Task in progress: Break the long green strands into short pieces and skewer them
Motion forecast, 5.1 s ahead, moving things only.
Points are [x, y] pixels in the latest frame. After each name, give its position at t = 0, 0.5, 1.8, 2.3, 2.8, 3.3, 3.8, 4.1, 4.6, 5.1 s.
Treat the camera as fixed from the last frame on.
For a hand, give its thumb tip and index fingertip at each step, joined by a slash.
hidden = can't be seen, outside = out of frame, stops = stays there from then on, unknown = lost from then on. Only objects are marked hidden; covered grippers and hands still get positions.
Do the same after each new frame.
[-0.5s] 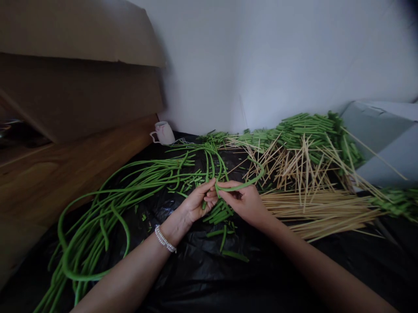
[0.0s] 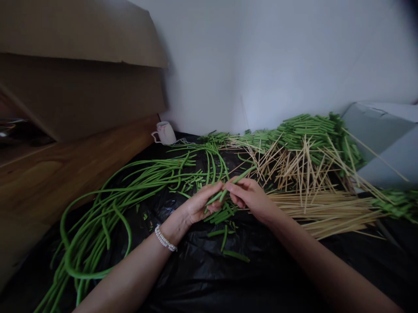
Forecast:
long green bean: [242, 177] [244, 173] [252, 183] [249, 183] [239, 171] [244, 169] [255, 179] [261, 240] [237, 170] [240, 175]
bunch of short green bean pieces: [210, 203] [211, 199] [209, 202] [210, 203] [211, 201] [210, 193] [209, 196] [209, 195] [216, 199] [206, 204]
left hand: [222, 183]/[225, 191] [226, 192]/[230, 196] [217, 183]/[217, 186] [224, 186]/[223, 193] [228, 195]/[231, 201] [226, 189]/[225, 190] [224, 187]/[221, 187] [225, 186]/[222, 188] [236, 197]/[238, 202] [221, 191]/[212, 202]
right hand: [225, 185]/[226, 193] [235, 175]/[237, 182] [223, 191]/[219, 193] [223, 191]/[224, 192] [232, 179]/[236, 186] [229, 182]/[230, 183] [225, 190]/[220, 191] [228, 191]/[218, 189] [230, 181]/[237, 192] [236, 180]/[243, 189]

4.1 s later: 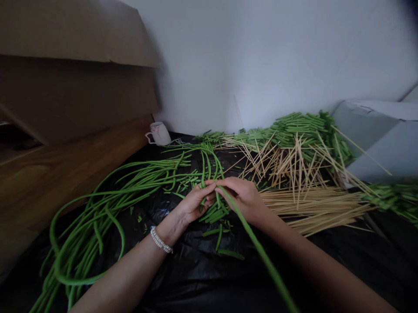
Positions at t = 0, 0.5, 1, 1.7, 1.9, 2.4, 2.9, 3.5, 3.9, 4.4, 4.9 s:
long green bean: [253, 238] [230, 170] [233, 174] [235, 170] [231, 175] [250, 165] [253, 210] [245, 169] [237, 171] [243, 168] [236, 202]
bunch of short green bean pieces: [203, 195] [209, 199] [198, 204] [209, 207] [204, 202] [203, 199] [199, 196] [203, 205] [204, 206] [203, 201] [200, 199]
left hand: [218, 186]/[215, 188] [228, 197]/[231, 201] [213, 191]/[205, 202] [229, 208]/[232, 213] [221, 191]/[226, 197] [219, 186]/[217, 191] [212, 178]/[207, 188] [220, 189]/[219, 196] [222, 194]/[222, 202] [221, 189]/[218, 192] [213, 179]/[208, 187]
right hand: [221, 190]/[211, 189] [223, 180]/[230, 191] [229, 179]/[237, 188] [231, 171]/[229, 177] [227, 176]/[226, 183] [224, 177]/[222, 181] [215, 191]/[209, 183] [218, 184]/[222, 189] [228, 174]/[228, 182] [222, 178]/[222, 181] [216, 196]/[209, 182]

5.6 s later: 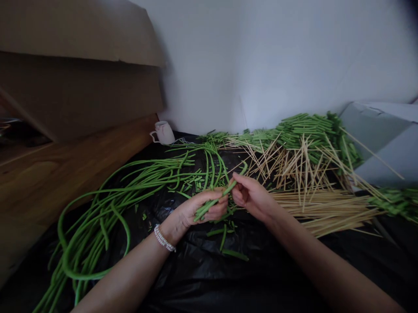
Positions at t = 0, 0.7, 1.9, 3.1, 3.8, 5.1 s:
long green bean: [238, 177] [245, 172] [230, 185] [226, 186] [220, 205] hidden
bunch of short green bean pieces: [205, 208] [207, 199] [210, 208] [210, 205] [210, 210] [202, 190]
left hand: [226, 194]/[219, 203] [217, 177]/[214, 189] [230, 195]/[229, 199] [223, 184]/[224, 192] [229, 194]/[229, 202] [206, 172]/[208, 176]
right hand: [233, 174]/[233, 189] [231, 175]/[236, 190] [225, 182]/[230, 192] [218, 194]/[223, 198] [225, 189]/[226, 193] [237, 175]/[234, 171]

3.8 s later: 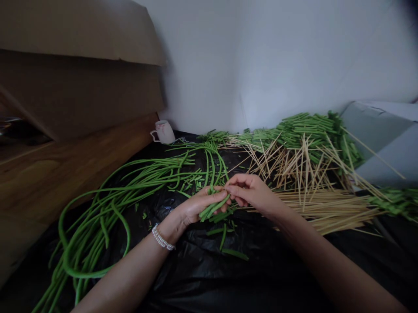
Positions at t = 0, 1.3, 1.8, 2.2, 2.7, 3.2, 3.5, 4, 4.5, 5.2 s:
bunch of short green bean pieces: [210, 210] [202, 189] [203, 194] [208, 197] [210, 208] [206, 197] [203, 192] [208, 206] [209, 202] [209, 200]
long green bean: [216, 151] [216, 151] [216, 153] [211, 157] [217, 161] [261, 155] [270, 166] [255, 160] [253, 170] [244, 173]
left hand: [229, 193]/[229, 202] [206, 171]/[208, 176] [213, 177]/[212, 178] [217, 178]/[219, 182] [231, 197]/[230, 198] [218, 179]/[215, 184] [211, 175]/[213, 179] [226, 192]/[226, 193] [225, 188]/[222, 188] [220, 181]/[220, 188]
right hand: [226, 188]/[226, 192] [237, 174]/[235, 170] [229, 190]/[229, 188] [223, 189]/[218, 188] [227, 180]/[227, 188] [224, 187]/[228, 188] [227, 186]/[226, 187] [232, 177]/[236, 180] [233, 175]/[232, 179] [224, 187]/[224, 191]

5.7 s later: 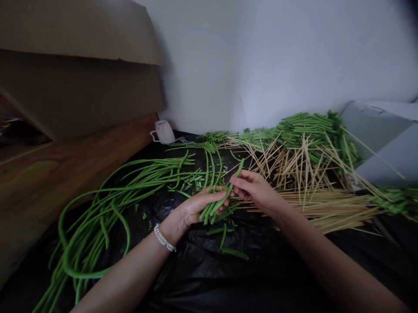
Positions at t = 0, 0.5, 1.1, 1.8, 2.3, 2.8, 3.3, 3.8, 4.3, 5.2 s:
bunch of short green bean pieces: [210, 209] [210, 201] [206, 193] [211, 206] [212, 203] [208, 196] [211, 203] [213, 205] [214, 206] [209, 199]
long green bean: [236, 175] [248, 174] [248, 171] [241, 172] [244, 169] [262, 182] [255, 169] [254, 172] [257, 168] [254, 172]
left hand: [228, 195]/[229, 197] [224, 186]/[223, 191] [214, 178]/[214, 181] [227, 194]/[228, 196] [226, 190]/[225, 193] [219, 183]/[218, 184] [226, 188]/[226, 189] [227, 191]/[225, 192] [228, 191]/[227, 195] [220, 182]/[222, 187]
right hand: [231, 179]/[234, 184] [228, 182]/[228, 183] [230, 178]/[230, 192] [229, 180]/[237, 190] [229, 180]/[233, 186] [221, 190]/[218, 191] [219, 199]/[225, 209] [220, 195]/[232, 202] [231, 178]/[235, 184] [230, 175]/[231, 191]

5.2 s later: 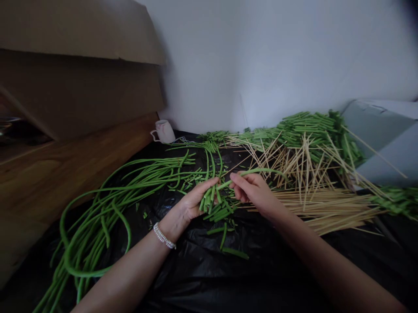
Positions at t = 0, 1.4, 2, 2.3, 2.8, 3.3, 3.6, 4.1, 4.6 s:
bunch of short green bean pieces: [208, 198] [207, 199] [213, 207] [213, 209] [214, 207] [210, 197] [210, 202] [215, 207] [213, 209]
long green bean: [253, 171] [263, 205] [254, 169] [244, 168] [241, 169] [236, 184] [231, 173] [232, 176] [230, 195]
left hand: [220, 182]/[222, 186] [216, 179]/[219, 186] [227, 193]/[225, 197] [228, 197]/[227, 199] [228, 195]/[229, 195] [216, 178]/[220, 184] [222, 185]/[223, 188] [228, 197]/[228, 194] [228, 200]/[229, 199]
right hand: [230, 175]/[231, 191] [223, 192]/[215, 189] [227, 181]/[230, 186] [236, 171]/[239, 181] [227, 181]/[232, 187] [223, 187]/[219, 187] [222, 186]/[230, 193] [228, 180]/[233, 187] [226, 183]/[230, 192]

